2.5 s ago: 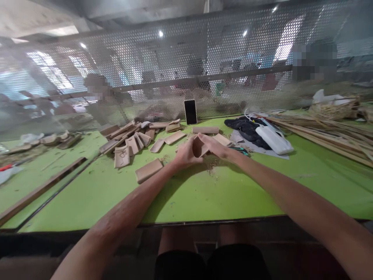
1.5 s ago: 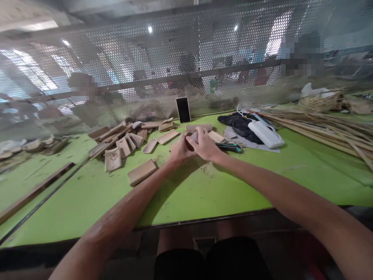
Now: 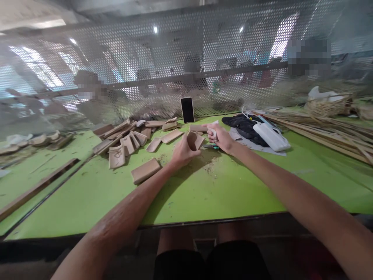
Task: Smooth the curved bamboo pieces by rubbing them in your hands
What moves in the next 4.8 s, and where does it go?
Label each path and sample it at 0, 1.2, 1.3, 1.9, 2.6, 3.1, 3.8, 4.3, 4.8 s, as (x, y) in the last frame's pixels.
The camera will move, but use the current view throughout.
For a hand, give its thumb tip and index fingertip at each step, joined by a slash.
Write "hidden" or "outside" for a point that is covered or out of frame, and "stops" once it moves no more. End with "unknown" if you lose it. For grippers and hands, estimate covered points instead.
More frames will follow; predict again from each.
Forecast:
small gray sandpaper piece: (213, 131) (209, 133) (208, 134) (198, 139) hidden hidden hidden hidden (209, 135)
right hand: (207, 125)/(203, 130) (205, 136)/(202, 129) (203, 136)/(199, 130) (195, 140)/(186, 134) (195, 140)/(185, 137) (195, 139)/(186, 135) (195, 139)/(186, 135) (194, 141)/(185, 137) (203, 133)/(197, 128)

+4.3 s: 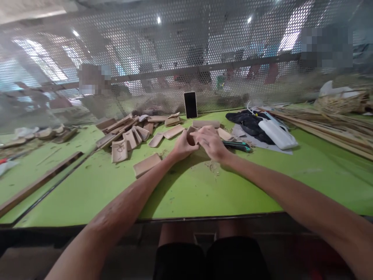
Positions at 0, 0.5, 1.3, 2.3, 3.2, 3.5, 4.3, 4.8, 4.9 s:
curved bamboo piece: (192, 137) (193, 137) (192, 137) (193, 136) (199, 139) (197, 138) (180, 160) (175, 156) (175, 156)
small gray sandpaper piece: hidden (214, 131) (209, 138) (211, 134) (214, 130) (225, 135) (252, 143) (249, 141) (249, 141)
left hand: (198, 145)/(194, 136) (198, 145)/(190, 138) (198, 145)/(192, 137) (198, 144)/(191, 138) (203, 152)/(199, 135) (199, 151)/(201, 137) (172, 172)/(187, 160) (161, 166)/(159, 151) (155, 170)/(154, 156)
right hand: (197, 136)/(188, 133) (206, 129)/(200, 124) (200, 135)/(189, 129) (201, 132)/(190, 130) (207, 130)/(204, 122) (220, 137)/(214, 131) (249, 144)/(248, 138) (242, 141)/(241, 137) (243, 141)/(241, 137)

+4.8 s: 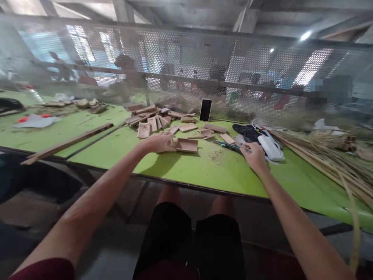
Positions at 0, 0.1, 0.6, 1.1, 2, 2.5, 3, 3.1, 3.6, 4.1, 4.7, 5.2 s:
curved bamboo piece: (188, 145) (188, 145) (188, 145) (197, 136) (222, 136) (226, 136) (241, 132) (240, 132) (223, 135) (221, 135) (210, 136) (210, 135)
wide curved bamboo piece: (172, 143) (169, 144) (167, 133) (170, 128) (182, 140) (178, 139) stops
short curved bamboo piece: (206, 133) (206, 133) (206, 133) (206, 133) (206, 133) (207, 133) (199, 123) (197, 123) (200, 122) (209, 133) (204, 135) (204, 134)
small gray sandpaper piece: (247, 148) (247, 147) (252, 156) stops
left hand: (176, 149)/(176, 138) (170, 151)/(170, 142) (167, 140)/(173, 132) (176, 129)/(175, 129) (189, 132)/(184, 130) (211, 125)/(209, 126) (200, 116)/(201, 118) (197, 117)/(198, 118) (197, 112)/(203, 115) (214, 128)/(210, 123) (209, 138)/(212, 125) (208, 136)/(210, 129)
right hand: (241, 148)/(241, 145) (242, 147)/(241, 144) (195, 150)/(195, 136) (195, 138)/(197, 129) (225, 123)/(222, 127) (224, 124)/(227, 128) (235, 123)/(242, 128) (233, 123)/(240, 129) (222, 123)/(222, 128) (213, 127)/(212, 130) (200, 141)/(208, 131) (200, 138)/(208, 131)

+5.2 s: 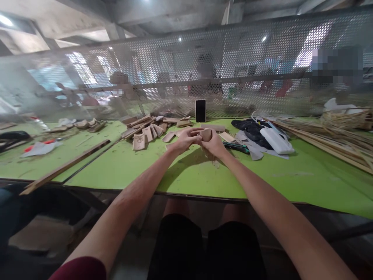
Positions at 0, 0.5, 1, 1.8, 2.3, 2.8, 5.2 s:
curved bamboo piece: (206, 136) (206, 137) (207, 137) (205, 135) (217, 132) (220, 135) (225, 132)
short curved bamboo piece: (198, 137) (196, 138) (197, 139) (192, 133) (206, 130) (212, 133) (218, 131)
long bamboo slat piece: (184, 132) (184, 132) (184, 132) (184, 132) (186, 132) (187, 127) (214, 141)
left hand: (203, 138)/(204, 130) (201, 138)/(202, 132) (202, 138)/(202, 134) (203, 139)/(201, 128) (185, 129)/(184, 130) (188, 131)/(186, 126) (211, 148)/(215, 137)
right hand: (195, 141)/(203, 133) (195, 143)/(201, 135) (194, 144)/(201, 134) (194, 143)/(199, 131) (205, 132)/(209, 130) (209, 133)/(212, 132) (220, 126)/(223, 129)

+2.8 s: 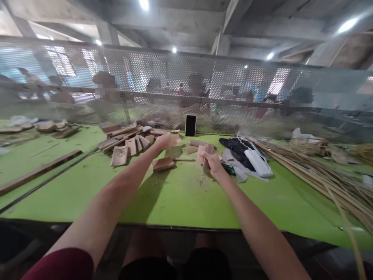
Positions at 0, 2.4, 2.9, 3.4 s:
long bamboo slat piece: (175, 140) (200, 159) (200, 159) (202, 162)
left hand: (176, 145)/(173, 140) (199, 167)/(202, 155) (197, 159)/(202, 158) (206, 162)/(207, 156)
right hand: (198, 152)/(200, 150) (208, 145)/(210, 148) unknown

